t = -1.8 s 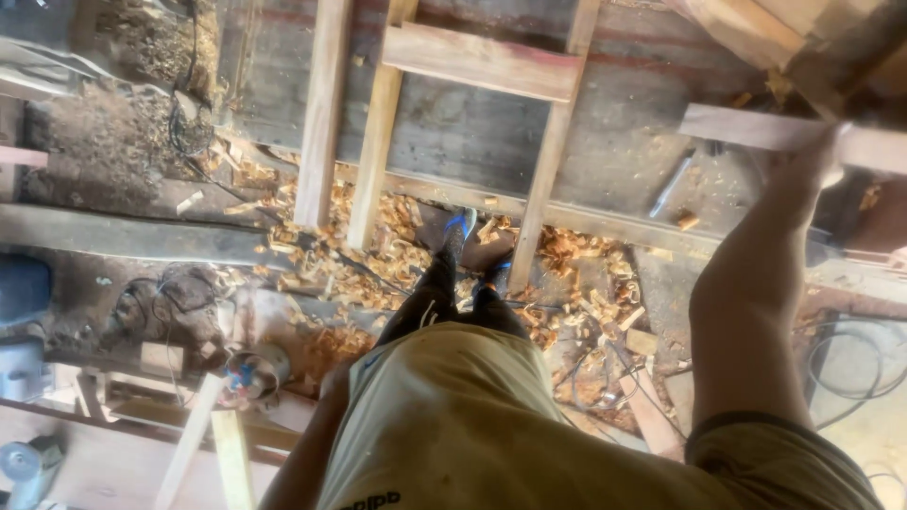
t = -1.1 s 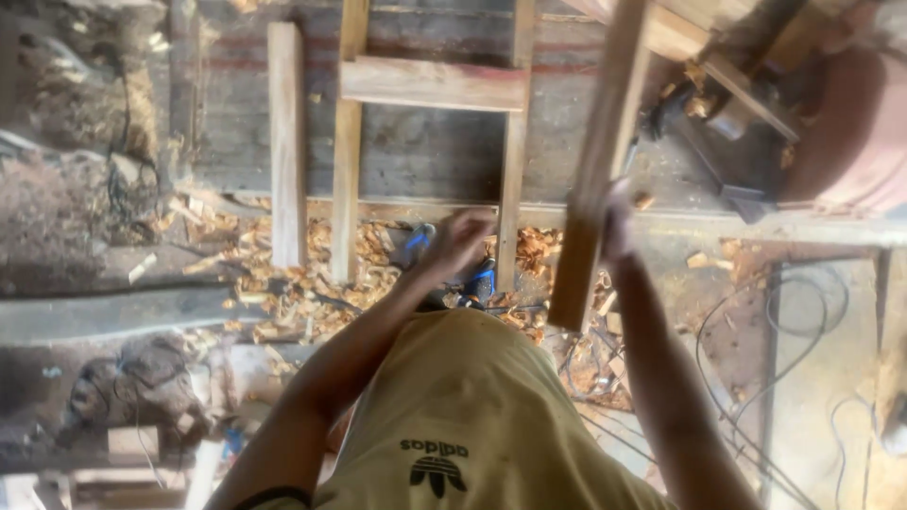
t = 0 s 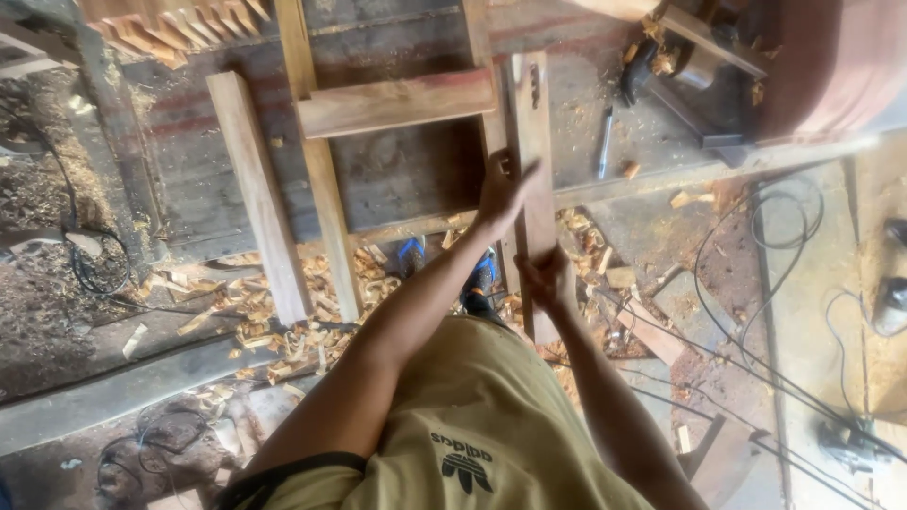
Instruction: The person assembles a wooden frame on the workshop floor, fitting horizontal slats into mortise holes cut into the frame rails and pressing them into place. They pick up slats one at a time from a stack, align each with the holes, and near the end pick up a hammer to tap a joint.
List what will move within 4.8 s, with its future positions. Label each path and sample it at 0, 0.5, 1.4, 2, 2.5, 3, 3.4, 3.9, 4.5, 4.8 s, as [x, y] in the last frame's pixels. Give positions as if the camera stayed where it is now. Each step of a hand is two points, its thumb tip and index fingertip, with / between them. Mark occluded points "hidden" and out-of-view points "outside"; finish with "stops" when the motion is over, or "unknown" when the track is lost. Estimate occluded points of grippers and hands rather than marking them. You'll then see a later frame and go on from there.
pinkish wooden rail with mortise slots: [534, 195] [512, 192] [487, 176] [485, 171] [484, 172] [486, 173] [490, 178] [489, 182] [491, 185] [496, 190]
left hand: [542, 155]/[515, 147] [535, 170]/[500, 157] [522, 127]/[486, 117] [501, 187]/[487, 202] [499, 188]/[487, 203] [497, 102]/[470, 94] [501, 58]/[494, 74] [441, 64]/[440, 84] [472, 113]/[462, 132] [454, 87]/[459, 60]
right hand: [515, 254]/[530, 250] [500, 245]/[516, 241] [492, 241]/[517, 215] [497, 265]/[523, 234] [495, 267]/[519, 236] [500, 253]/[527, 224] [512, 254]/[526, 224] [497, 253]/[531, 224] [484, 224]/[519, 193] [479, 201]/[517, 173]

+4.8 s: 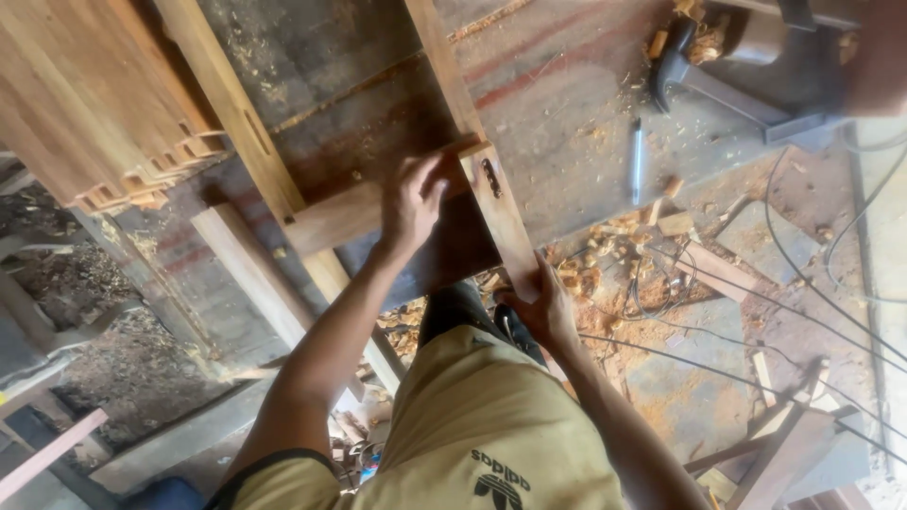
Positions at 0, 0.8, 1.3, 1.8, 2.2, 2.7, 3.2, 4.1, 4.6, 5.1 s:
pale wooden rail with mortise slots: [276, 300] [276, 300] [276, 300] [276, 300] [276, 300] [276, 300] [281, 308] [318, 402] [327, 336] [345, 343]
short wide wooden slat with tenons: [368, 204] [381, 191] [382, 186] [383, 185] [387, 195] stops
left hand: [443, 185]/[441, 159] [448, 170]/[466, 149] [449, 161]/[466, 149] [446, 161]/[465, 148] [406, 104]/[414, 61] [229, 277]/[181, 286] [312, 306]/[285, 311] [398, 420]/[357, 399] [327, 342]/[320, 323] [323, 337]/[321, 292]
right hand: [498, 299]/[535, 252] [509, 283]/[532, 248] [508, 286]/[531, 248] [509, 283]/[535, 246] [514, 277]/[579, 230] [609, 281]/[647, 249] [624, 361]/[656, 337] [400, 481]/[404, 429] [358, 420]/[383, 370] [358, 420]/[361, 391]

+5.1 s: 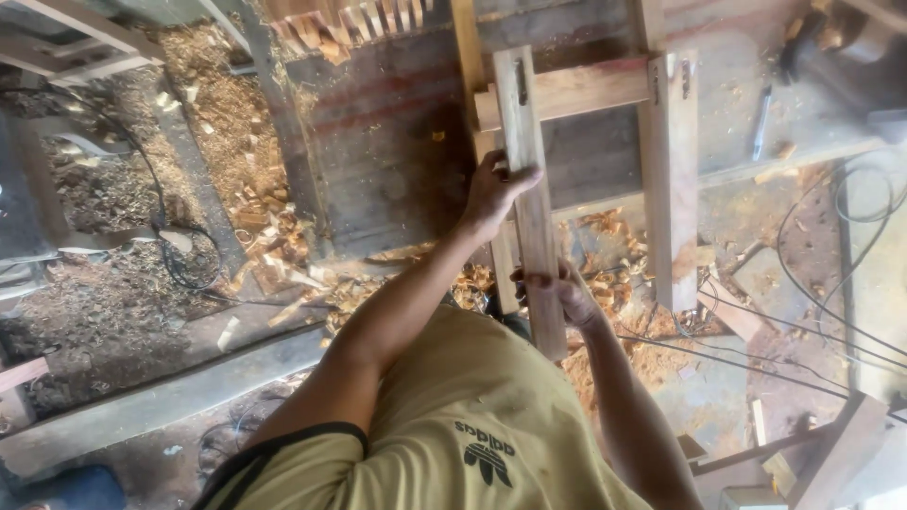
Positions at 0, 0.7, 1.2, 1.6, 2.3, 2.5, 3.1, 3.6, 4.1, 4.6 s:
pale wooden rail with mortise slots: [530, 201] [517, 184] [522, 199] [505, 200] [501, 197] [499, 193] [501, 203] [500, 197] [498, 196] [496, 209]
left hand: [544, 165]/[515, 149] [505, 136]/[504, 138] [525, 148]/[514, 149] [509, 151]/[473, 128] [500, 151]/[490, 168] [495, 142]/[488, 156] [500, 145]/[490, 149] [497, 154]/[492, 170] [509, 281]/[501, 294] [513, 290]/[504, 290]
right hand: [530, 280]/[523, 262] [513, 271]/[535, 223] [506, 267]/[538, 257] [492, 257]/[521, 246] [486, 258]/[516, 244] [487, 258]/[517, 243] [488, 259]/[520, 245] [480, 261]/[520, 234] [510, 288]/[509, 282] [508, 288]/[508, 296]

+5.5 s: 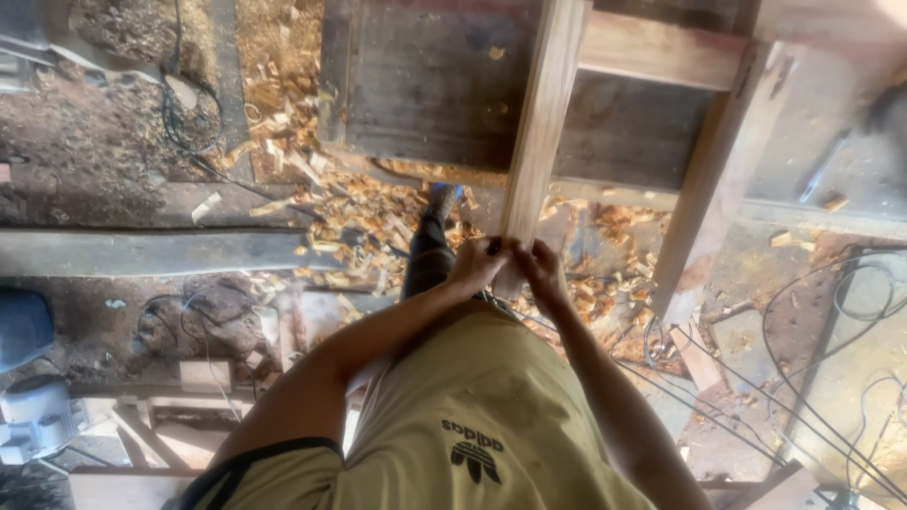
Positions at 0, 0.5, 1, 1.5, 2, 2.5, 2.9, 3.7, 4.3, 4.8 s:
pale wooden rail with mortise slots: [539, 142] [529, 156] [532, 154] [532, 159] [537, 146] [539, 145] [538, 146] [537, 131] [527, 169] [526, 166]
left hand: [520, 247]/[511, 249] [557, 71]/[521, 76] [566, 55]/[553, 65] outside [589, 6]/[567, 17] [577, 15]/[555, 18] [583, 15]/[558, 15] [521, 216]/[508, 222] [514, 267]/[504, 259] [518, 265]/[506, 258]
right hand: [516, 241]/[513, 246] [521, 212]/[512, 215] [526, 205]/[520, 213] [524, 204]/[517, 203] [531, 195]/[524, 194] [534, 204]/[526, 203] [533, 194]/[526, 195] [521, 231]/[517, 217] [516, 256]/[508, 266] [513, 255]/[505, 267]

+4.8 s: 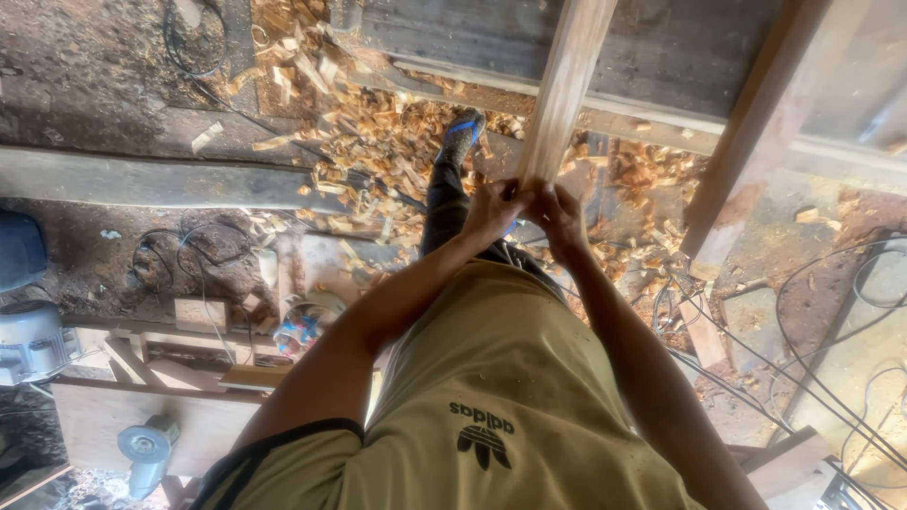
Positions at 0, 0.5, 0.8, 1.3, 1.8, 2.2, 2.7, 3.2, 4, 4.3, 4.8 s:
pinkish wooden rail with mortise slots: [762, 127] [762, 127] [762, 127] [762, 127] [769, 94] [755, 99] [784, 110] [759, 96] [743, 120] [754, 124] [745, 129]
pale wooden rail with mortise slots: [561, 88] [563, 79] [563, 82] [559, 20] stops
left hand: [544, 194]/[530, 190] [536, 199]/[528, 186] [544, 161]/[512, 138] [702, 181]/[680, 151] [737, 228]/[715, 217] [733, 224]/[710, 209] [780, 230]/[759, 219] [784, 127]/[719, 115] [785, 40]/[770, 28] [814, 22]/[805, 16] [825, 20]/[815, 15]
right hand: [542, 177]/[531, 193] [542, 182]/[531, 193] [586, 229]/[581, 223] [677, 289]/[663, 286] [759, 237]/[759, 225] [737, 229]/[734, 217] [751, 231]/[744, 219] [748, 226]/[743, 219] [743, 227]/[740, 217] [754, 224]/[739, 215] [720, 231]/[710, 220]

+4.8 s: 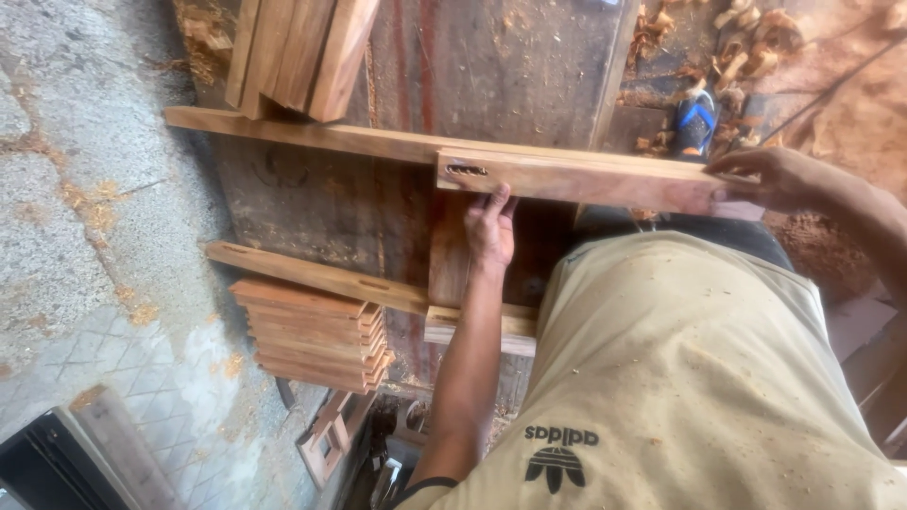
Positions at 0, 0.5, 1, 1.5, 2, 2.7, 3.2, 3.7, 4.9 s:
pinkish wooden rail with mortise slots: [595, 181] [596, 182] [594, 173] [550, 179] [550, 179] [550, 179] [539, 170] [544, 163] [562, 174]
short wide wooden slat with tenons: [449, 248] [449, 248] [449, 248] [442, 235] [435, 238] [390, 237] [430, 225] [416, 227] [416, 227]
left hand: [505, 187]/[497, 177] [502, 191]/[498, 191] [392, 181]/[414, 133] [457, 201]/[429, 205] [454, 203]/[433, 207] [421, 203]/[396, 204] [449, 197]/[434, 191] [426, 195]/[409, 182] [456, 176]/[451, 182]
right hand: [720, 194]/[702, 180] [722, 196]/[702, 181] [731, 187]/[713, 165] [502, 110]/[490, 114] [424, 148]/[426, 137] [472, 116]/[469, 122] [434, 111]/[440, 144] [476, 64]/[473, 96] [477, 181]/[471, 151]

